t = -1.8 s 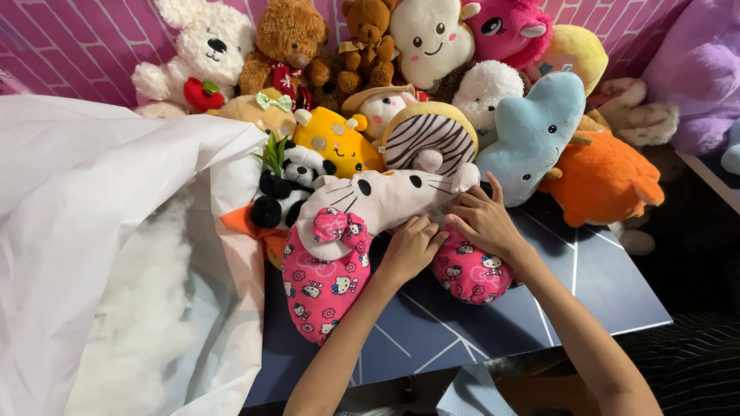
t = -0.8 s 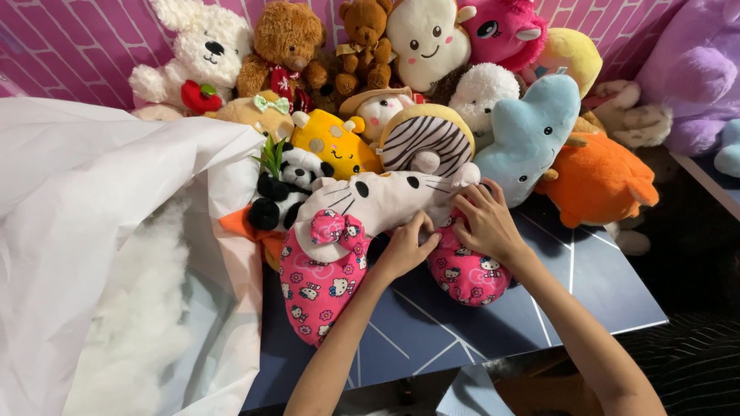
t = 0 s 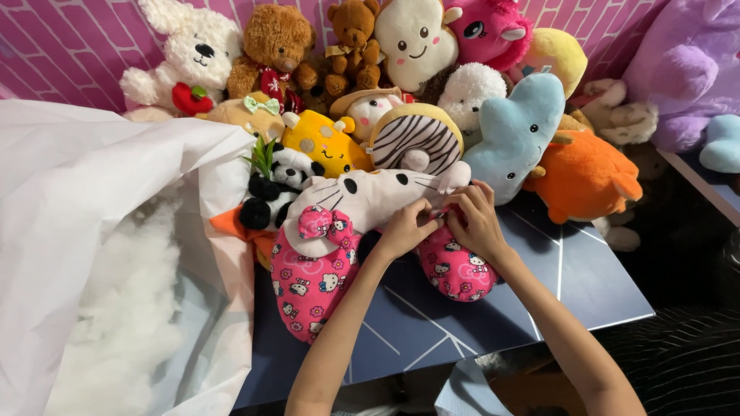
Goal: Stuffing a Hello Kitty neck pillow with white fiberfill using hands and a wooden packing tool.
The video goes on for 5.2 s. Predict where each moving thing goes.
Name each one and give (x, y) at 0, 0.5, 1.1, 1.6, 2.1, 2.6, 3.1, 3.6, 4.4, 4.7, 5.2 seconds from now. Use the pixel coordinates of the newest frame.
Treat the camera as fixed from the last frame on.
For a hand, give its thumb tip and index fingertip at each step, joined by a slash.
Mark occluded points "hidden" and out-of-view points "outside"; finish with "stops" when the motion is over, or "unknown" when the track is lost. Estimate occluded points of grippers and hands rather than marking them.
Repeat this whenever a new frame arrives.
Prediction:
wooden packing stick: hidden hidden hidden hidden hidden hidden (508, 268) (513, 252) (441, 193) (433, 190) (417, 198)
left hand: (440, 223)/(432, 215) (443, 227)/(435, 218) (428, 223)/(422, 215) (433, 220)/(432, 221) (433, 226)/(426, 213) (428, 216)/(420, 221) (422, 218)/(418, 217) (401, 213)/(398, 188) (399, 212)/(399, 172) (386, 222)/(396, 174) (392, 219)/(394, 172)
right hand: (448, 207)/(446, 205) (447, 210)/(448, 210) (447, 211)/(448, 210) (447, 213)/(444, 214) (448, 209)/(445, 201) (438, 208)/(445, 210) (516, 200)/(491, 193) (504, 262)/(512, 245) (440, 167)/(451, 192) (419, 172)/(432, 190) (403, 186)/(416, 201)

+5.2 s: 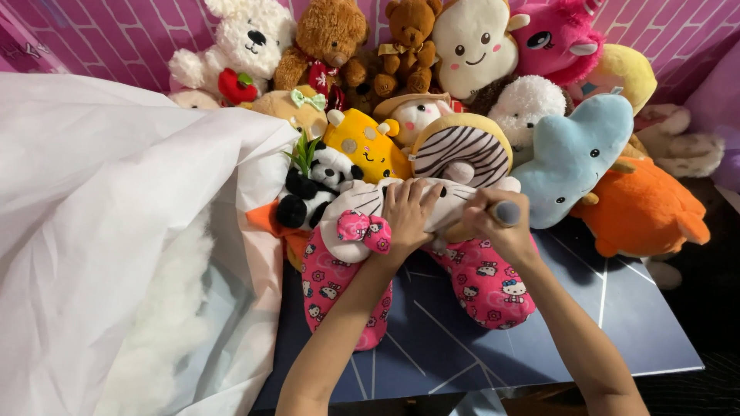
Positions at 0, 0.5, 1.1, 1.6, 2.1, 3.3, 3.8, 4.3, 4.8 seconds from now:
wooden packing stick: (476, 224) (477, 226) (473, 220) (472, 252) (459, 263) (501, 223) (510, 197) (543, 197) (529, 190)
left hand: (429, 233)/(440, 186) (422, 231)/(441, 184) (424, 227)/(444, 186) (425, 223)/(445, 190) (425, 223)/(444, 189) (447, 229)/(443, 193) (437, 236)/(445, 193) stops
right hand: (463, 211)/(475, 228) (464, 211)/(479, 231) (465, 206)/(470, 220) (480, 253)/(475, 257) (453, 273)/(453, 266) (498, 211)/(499, 221) (508, 177)/(518, 190) (557, 165)/(567, 191) (529, 159)/(539, 176)

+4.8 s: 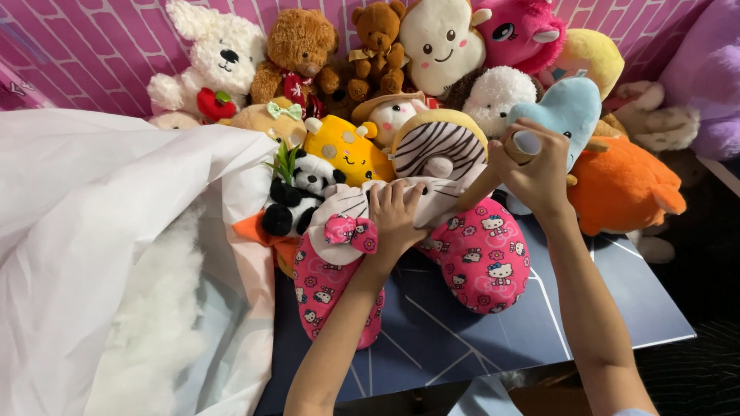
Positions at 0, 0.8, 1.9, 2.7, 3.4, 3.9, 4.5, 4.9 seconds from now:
wooden packing stick: (495, 173) (494, 190) (474, 193) (471, 195) (482, 204) (473, 196) (464, 200) (479, 197)
left hand: (424, 225)/(419, 187) (421, 224)/(421, 186) (414, 226)/(423, 185) (430, 208)/(433, 201) (424, 208)/(424, 210) (427, 207)/(425, 215) (431, 204)/(426, 213) (422, 209)/(424, 211)
right hand: (493, 143)/(503, 159) (497, 164)/(504, 179) (463, 179)/(470, 183) (466, 181)/(472, 187) (475, 206)/(476, 202) (462, 192)/(466, 189) (446, 190)/(464, 209) (466, 184)/(482, 205)

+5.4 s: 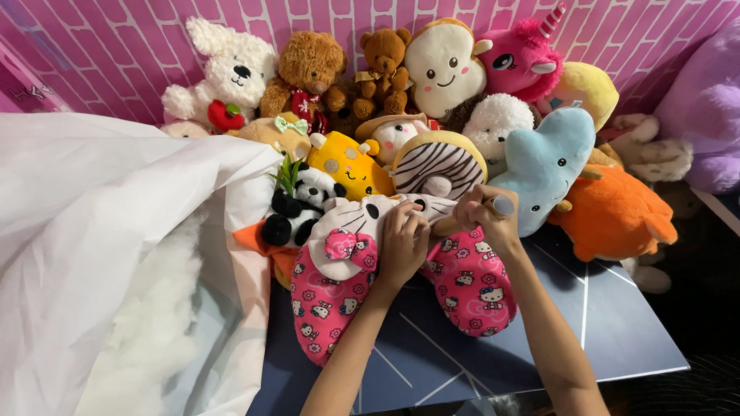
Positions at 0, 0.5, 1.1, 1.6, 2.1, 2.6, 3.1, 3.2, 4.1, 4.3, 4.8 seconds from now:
wooden packing stick: (472, 217) (492, 228) (465, 236) (469, 240) (463, 237) (482, 230) (491, 223) (488, 227) (483, 232) (459, 235) (463, 218)
right hand: (458, 201)/(471, 221) (506, 224)/(514, 241) (445, 236)/(463, 252) (447, 233)/(460, 247) (441, 232)/(457, 249) (465, 225)/(479, 243) (479, 210)/(493, 231) (474, 216)/(492, 240) (478, 230)/(498, 246) (440, 236)/(454, 247) (447, 219)/(457, 230)

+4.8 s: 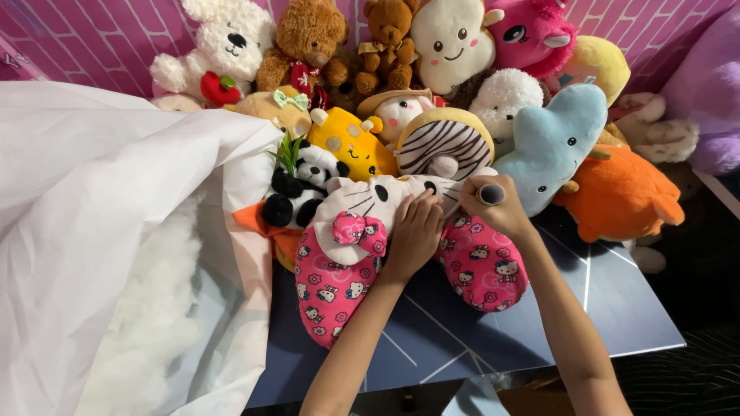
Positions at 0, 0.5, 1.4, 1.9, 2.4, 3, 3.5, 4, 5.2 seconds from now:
wooden packing stick: (476, 199) (494, 199) (502, 211) (484, 204) (495, 213) (485, 213) (498, 220) (459, 246) (446, 256)
left hand: (445, 215)/(439, 218) (443, 218)/(439, 217) (442, 209)/(432, 215) (444, 213)/(435, 219) (442, 213)/(434, 218) (443, 212)/(435, 218) (440, 210)/(431, 218) (434, 210)/(429, 207) (432, 212)/(429, 210)
right hand: (459, 200)/(469, 211) (474, 192)/(489, 208) (483, 204)/(503, 222) (465, 197)/(470, 212) (479, 206)/(490, 224) (471, 204)/(484, 222) (486, 214)/(503, 235) (434, 241)/(446, 254) (434, 258)/(447, 269)

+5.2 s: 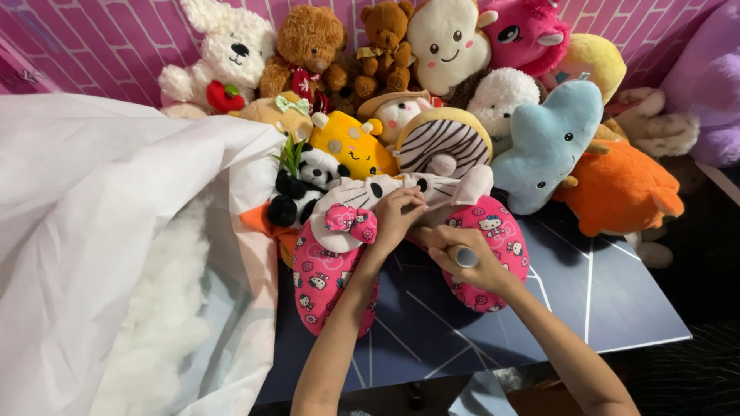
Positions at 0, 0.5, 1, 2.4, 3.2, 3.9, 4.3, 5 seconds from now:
wooden packing stick: (441, 245) (463, 243) (572, 220) hidden (545, 252) stops
left hand: (430, 207)/(427, 205) (432, 208)/(427, 207) (428, 209)/(426, 211) (338, 209)/(333, 194) (341, 215)/(327, 215) (376, 242)/(387, 221) (365, 231)/(371, 228) (368, 220)/(372, 215)
right hand: (430, 248)/(443, 259) (450, 244)/(462, 257) (604, 225)/(613, 242) (515, 214)/(509, 195) (449, 210)/(462, 203) (452, 214)/(456, 195) (450, 217)/(450, 200) (451, 200)/(454, 192)

